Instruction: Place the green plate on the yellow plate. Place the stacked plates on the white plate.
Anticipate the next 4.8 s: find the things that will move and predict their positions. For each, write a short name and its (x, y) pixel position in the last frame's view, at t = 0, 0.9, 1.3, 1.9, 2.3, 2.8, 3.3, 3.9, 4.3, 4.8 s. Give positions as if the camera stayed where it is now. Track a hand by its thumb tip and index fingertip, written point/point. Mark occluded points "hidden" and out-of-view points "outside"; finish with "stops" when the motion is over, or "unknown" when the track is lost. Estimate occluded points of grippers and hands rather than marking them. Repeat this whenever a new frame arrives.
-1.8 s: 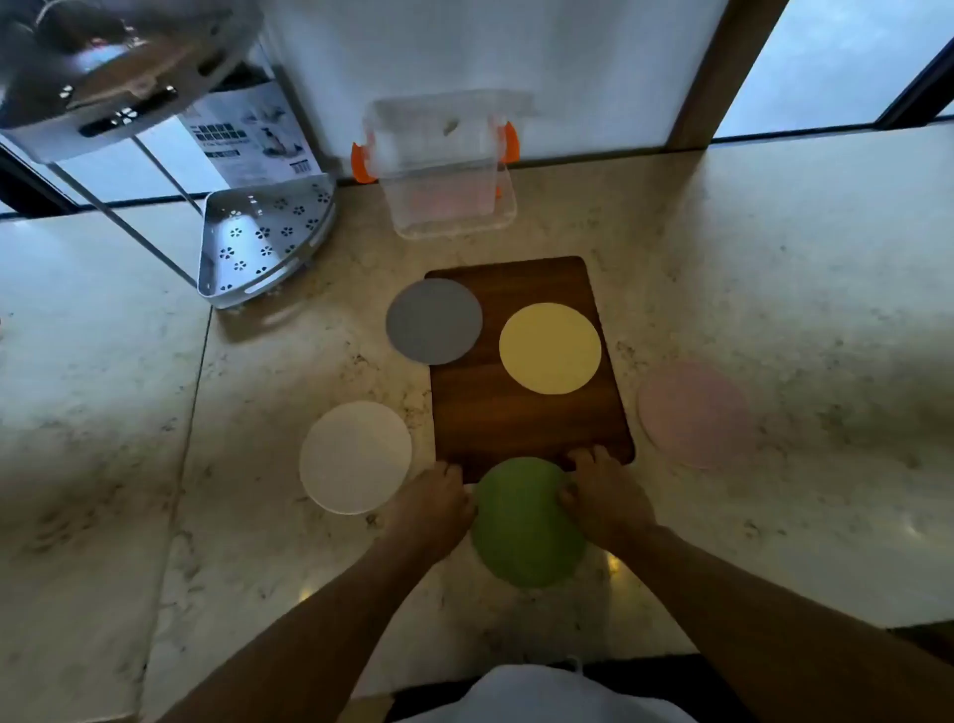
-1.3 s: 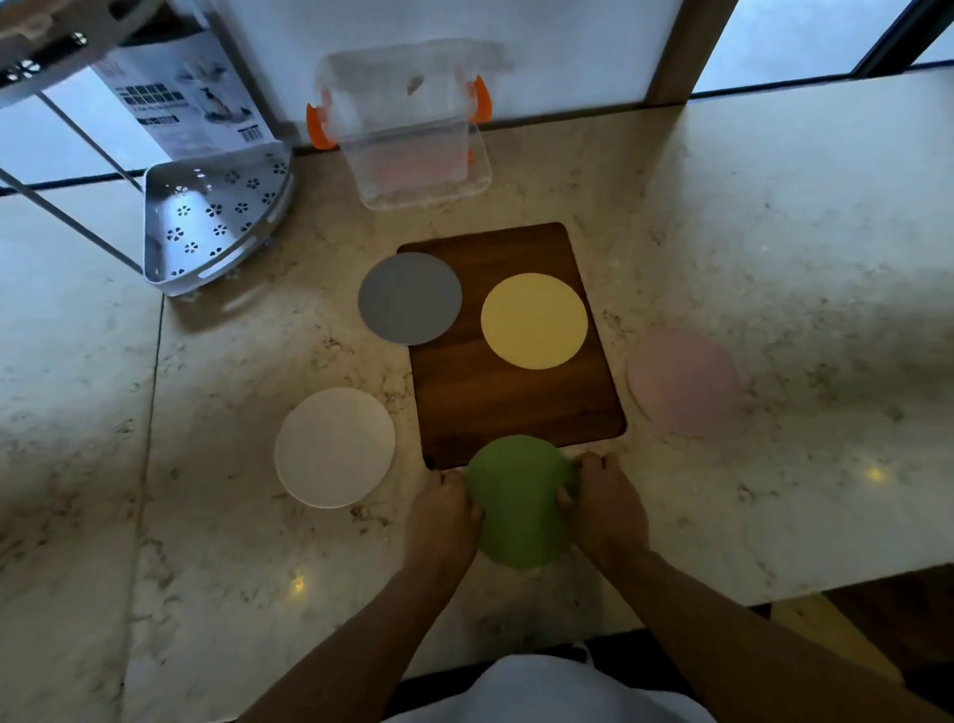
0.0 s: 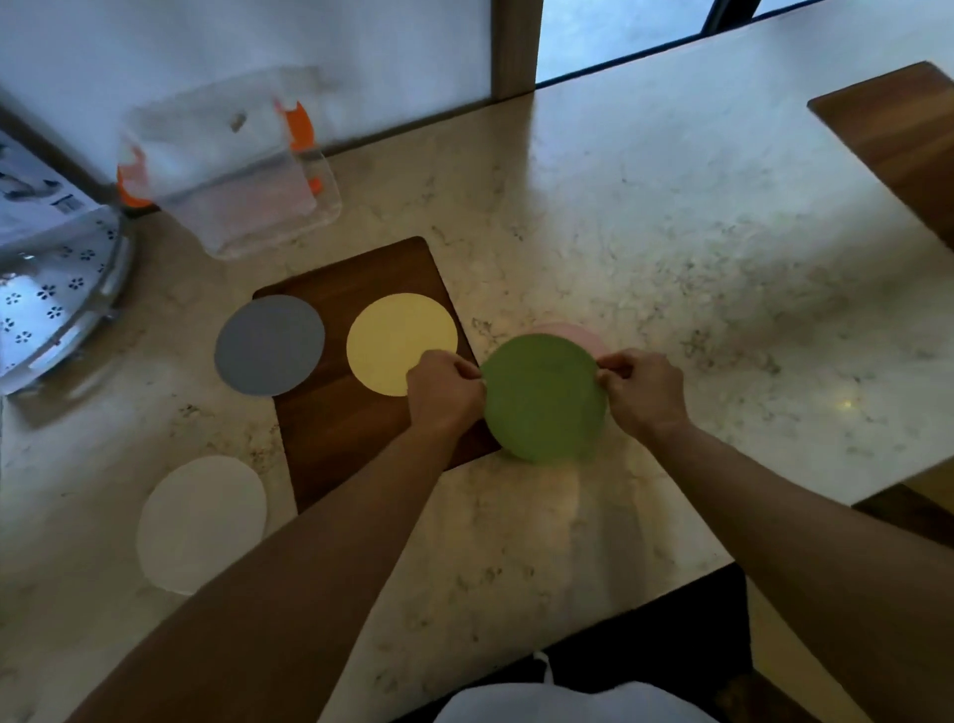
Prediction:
green plate: (543, 398) (559, 371) (561, 370) (564, 370) (528, 357) (401, 337) stops
left hand: (482, 386)/(485, 386) (510, 367)/(507, 368) (505, 367)/(491, 369) (518, 369)/(491, 373) (470, 362)/(463, 361) (347, 356)/(342, 352) (345, 359)/(341, 356) (348, 357)/(348, 359) (342, 354)/(346, 363) (361, 360)/(353, 359)
right hand: (601, 371)/(599, 362) (610, 335)/(604, 336) (614, 339)/(616, 353) (603, 344)/(622, 351) (576, 333)/(575, 333) (456, 298)/(453, 311) (451, 301)/(443, 312) (452, 299)/(444, 308) (455, 298)/(448, 307) (439, 307)/(450, 317)

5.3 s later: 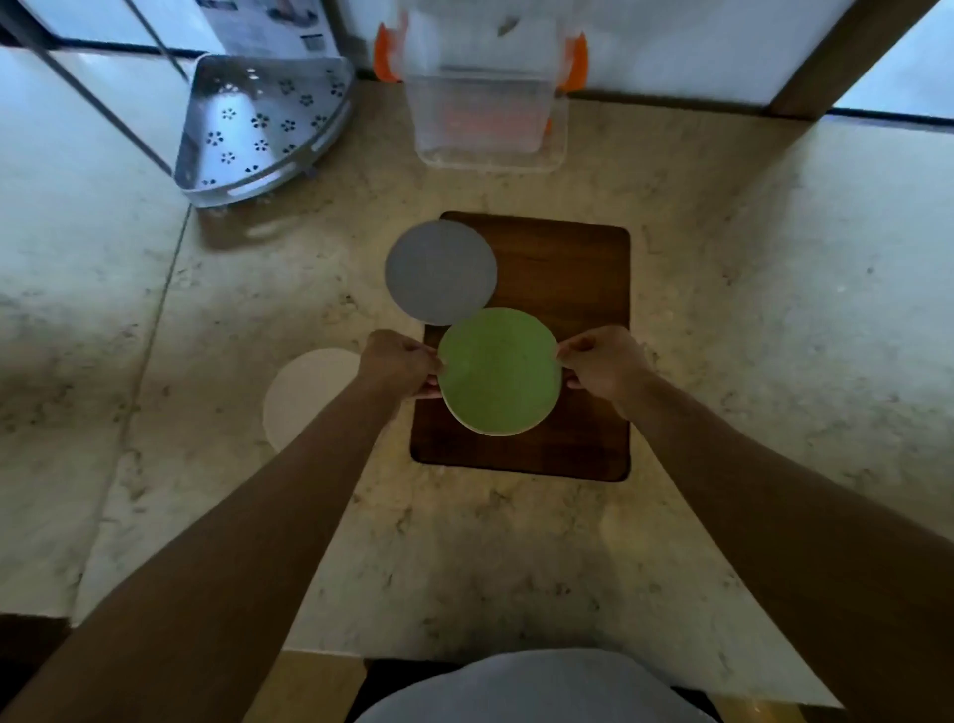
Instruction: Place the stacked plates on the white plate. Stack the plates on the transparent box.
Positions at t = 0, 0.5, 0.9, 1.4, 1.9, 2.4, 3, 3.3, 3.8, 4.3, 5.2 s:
green plate: (499, 371) (335, 410) (317, 410) (319, 409) (316, 411) (315, 410) (329, 388) (397, 292) (436, 268) stops
left hand: (434, 374)/(427, 369) (263, 423)/(257, 418) (248, 427)/(248, 423) (250, 422)/(248, 418) (252, 420)/(251, 421) (260, 419)/(258, 420) (270, 374)/(272, 374) (336, 291)/(333, 289) (378, 264)/(374, 261) (381, 265)/(375, 261) (384, 270)/(379, 265)
right hand: (553, 349)/(548, 356) (391, 378)/(397, 381) (370, 379)/(375, 386) (370, 378)/(379, 380) (370, 376)/(376, 371) (379, 382)/(381, 395) (391, 359)/(393, 367) (454, 274)/(450, 274) (490, 257)/(489, 255) (489, 257)/(489, 261) (494, 262)/(485, 275)

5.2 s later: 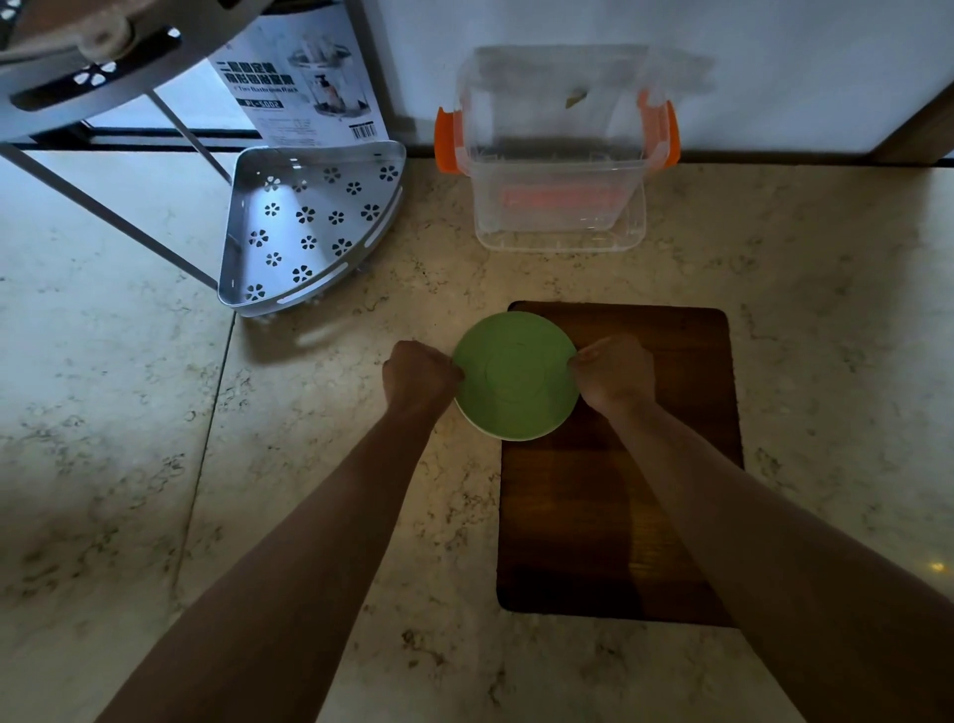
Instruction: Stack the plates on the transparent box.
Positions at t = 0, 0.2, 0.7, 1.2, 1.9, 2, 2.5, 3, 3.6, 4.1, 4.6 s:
green plate: (516, 374) (515, 377) (514, 376) (507, 384) (538, 446) (550, 458) (583, 467) (563, 449) (595, 274) (596, 32) (576, 28)
left hand: (457, 377)/(453, 373) (460, 377)/(452, 367) (456, 374)/(449, 367) (443, 385)/(446, 378) (467, 437)/(457, 439) (482, 448)/(471, 447) (510, 440)/(498, 450) (486, 426)/(469, 426) (506, 233)/(491, 235) (495, 19)/(500, 3) (489, 44)/(500, 14)
right hand: (581, 362)/(573, 379) (568, 358)/(569, 379) (568, 358)/(564, 361) (569, 364)/(565, 369) (624, 425)/(617, 437) (638, 430)/(628, 445) (670, 442)/(678, 440) (644, 436)/(652, 429) (687, 220)/(692, 247) (701, 8)/(700, 45) (651, 19)/(648, 5)

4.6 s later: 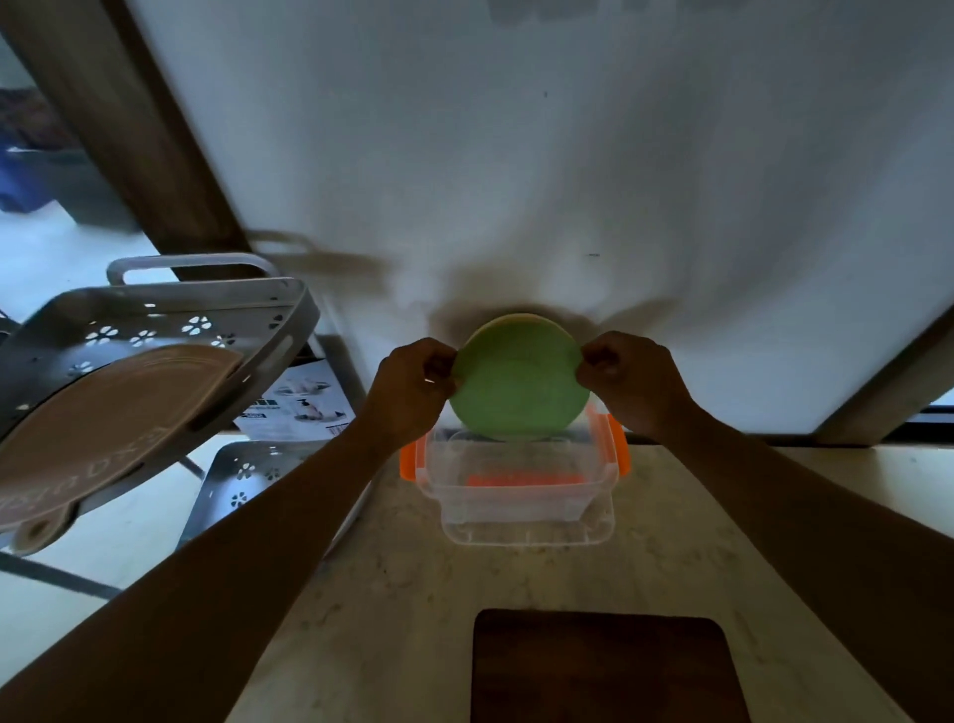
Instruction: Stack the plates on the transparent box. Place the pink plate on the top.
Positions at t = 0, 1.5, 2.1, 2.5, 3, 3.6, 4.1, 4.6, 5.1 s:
green plate: (519, 377) (505, 408) (507, 410) (507, 410) (493, 439) stops
pink lettered plate with hanging tab: (101, 429) (101, 429) (101, 429) (101, 429) (101, 429) (101, 429) (101, 429) (101, 429) (127, 405)
left hand: (447, 386)/(455, 366) (442, 407)/(450, 398) (460, 394)/(453, 392) (461, 389)/(452, 380) (455, 409)/(425, 368) (421, 549)/(361, 448) (258, 629)/(226, 524) outside (2, 551)/(25, 494)
right hand: (579, 373)/(575, 363) (556, 405)/(565, 398) (558, 397)/(566, 397) (559, 386)/(566, 367) (544, 423)/(574, 359) (535, 557)/(574, 454) (451, 603)/(500, 470) outside/(109, 525) (52, 460)/(101, 511)

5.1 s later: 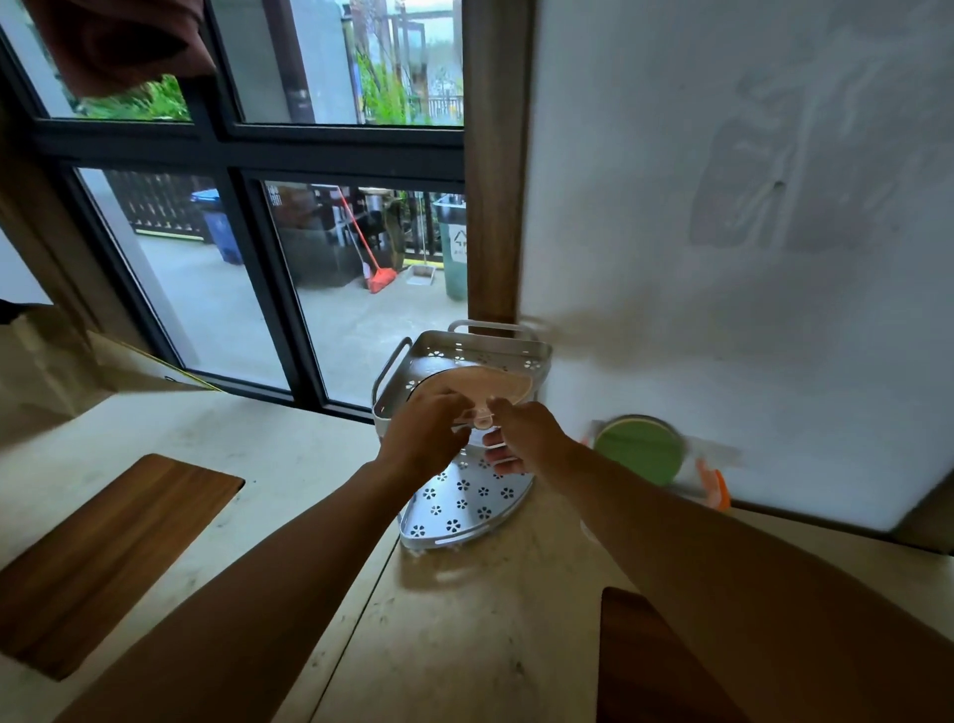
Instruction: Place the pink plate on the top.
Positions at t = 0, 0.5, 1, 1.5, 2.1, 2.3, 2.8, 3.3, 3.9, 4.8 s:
pink lettered plate with hanging tab: (474, 388) (477, 387) (552, 356) (670, 414) (697, 511) (689, 505) (665, 431) (642, 464) stops
left hand: (467, 428)/(474, 408) (477, 409)/(485, 398) (558, 395)/(546, 375) (635, 383)/(662, 325) (682, 448)/(695, 436) (673, 450)/(679, 446) (646, 392)/(655, 392) (628, 425)/(631, 428) (624, 430)/(625, 418) (627, 441)/(616, 424)
right hand: (489, 397)/(487, 426) (491, 401)/(487, 398) (560, 349)/(558, 366) (715, 376)/(732, 386) (712, 449)/(713, 451) (708, 442)/(704, 444) (694, 389)/(700, 380) (682, 436)/(680, 435) (673, 433)/(674, 428) (671, 443)/(673, 430)

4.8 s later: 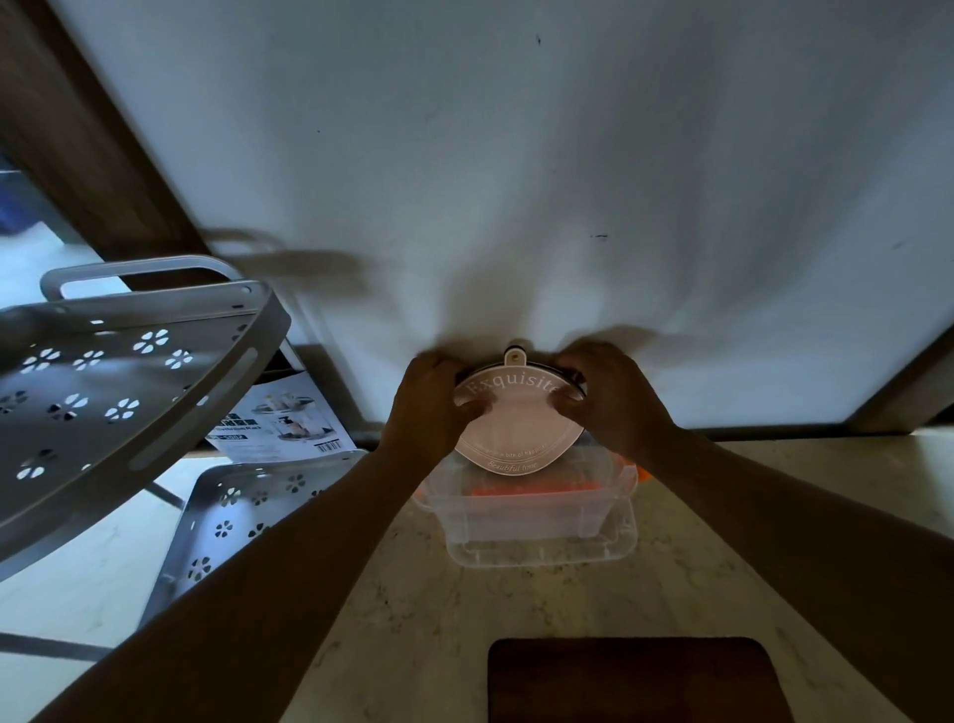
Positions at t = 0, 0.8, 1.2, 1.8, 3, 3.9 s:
left hand: (488, 405)/(468, 379) (471, 380)/(467, 370) (473, 391)/(471, 382) (468, 399)/(462, 389) (464, 386)/(463, 383) (471, 388)/(467, 372)
right hand: (552, 394)/(553, 370) (553, 376)/(551, 361) (554, 389)/(555, 376) (558, 388)/(559, 380) (560, 384)/(561, 380) (561, 377)/(560, 365)

